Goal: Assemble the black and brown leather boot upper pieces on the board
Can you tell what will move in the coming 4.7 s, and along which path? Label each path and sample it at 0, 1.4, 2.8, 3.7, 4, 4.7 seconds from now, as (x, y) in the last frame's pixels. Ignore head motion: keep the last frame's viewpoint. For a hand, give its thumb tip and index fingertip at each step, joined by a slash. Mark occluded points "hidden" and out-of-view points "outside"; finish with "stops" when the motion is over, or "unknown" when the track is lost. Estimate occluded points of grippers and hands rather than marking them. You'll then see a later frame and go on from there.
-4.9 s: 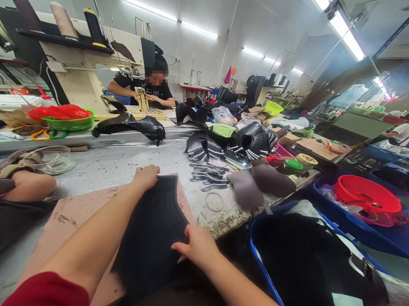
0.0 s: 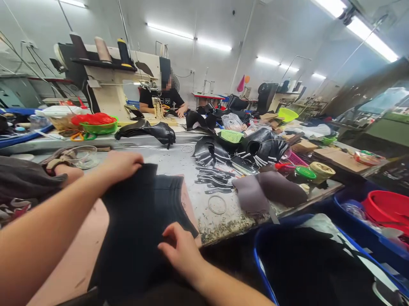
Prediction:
black leather boot upper piece: (133, 234) (175, 214) (175, 214) hidden hidden hidden
black leather boot upper piece: hidden (310, 271) (116, 232) (128, 246) (127, 244) (129, 238)
left hand: (138, 165)/(138, 165) (197, 176)/(198, 172) (76, 154)/(77, 148) (133, 195)/(131, 192) (131, 193)/(129, 189) (138, 183)/(137, 179)
right hand: (160, 246)/(159, 236) (290, 230)/(287, 229) (162, 245)/(167, 240) (156, 251)/(160, 252) (155, 251)/(160, 252) (158, 246)/(163, 249)

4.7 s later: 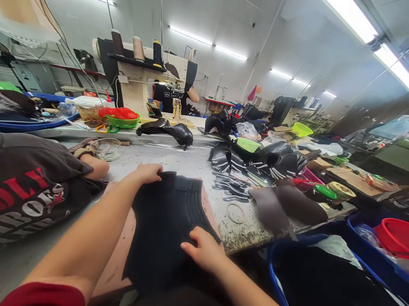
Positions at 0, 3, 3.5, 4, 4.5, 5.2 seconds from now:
black leather boot upper piece: (160, 234) (209, 199) hidden hidden hidden hidden
black leather boot upper piece: hidden (352, 304) (211, 236) (155, 234) (149, 234) (153, 240)
left hand: (162, 179)/(160, 174) (262, 254)/(257, 214) unknown
right hand: (183, 245)/(190, 250) (301, 247)/(302, 244) (271, 245)/(270, 244) (173, 250)/(171, 235) (172, 240)/(172, 245) (179, 255)/(184, 257)

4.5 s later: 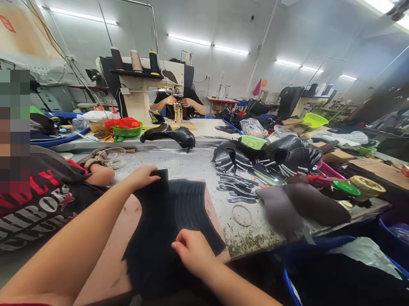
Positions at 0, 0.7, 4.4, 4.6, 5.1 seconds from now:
black leather boot upper piece: hidden hidden (146, 252) (144, 254) (136, 255)
left hand: (160, 178)/(158, 174) (170, 188)/(169, 183) (111, 215)/(111, 200) (113, 227)/(117, 216) (106, 223)/(99, 226)
right hand: (174, 244)/(174, 249) (182, 259)/(187, 261) (170, 236)/(169, 227) (172, 239)/(166, 227) (166, 238)/(166, 234)

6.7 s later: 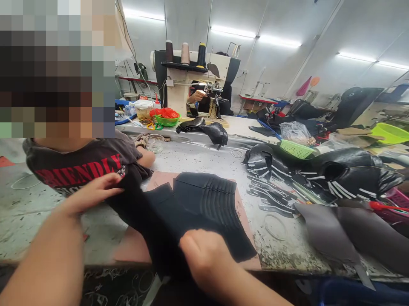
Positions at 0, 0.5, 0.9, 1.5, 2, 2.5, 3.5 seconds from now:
black leather boot upper piece: (152, 228) (174, 236) (176, 235) (176, 233) (174, 223) (175, 220) (178, 207)
left hand: (128, 187)/(121, 186) (156, 193)/(152, 193) (153, 194)/(151, 192) (151, 192)/(147, 190) (191, 169)/(187, 166) (194, 173)/(192, 169) (185, 254)/(198, 231)
right hand: (186, 243)/(183, 253) (207, 225)/(207, 219) (208, 227)/(207, 217) (208, 227)/(207, 221) (196, 237)/(192, 228) (191, 244)/(192, 233) (215, 241)/(209, 230)

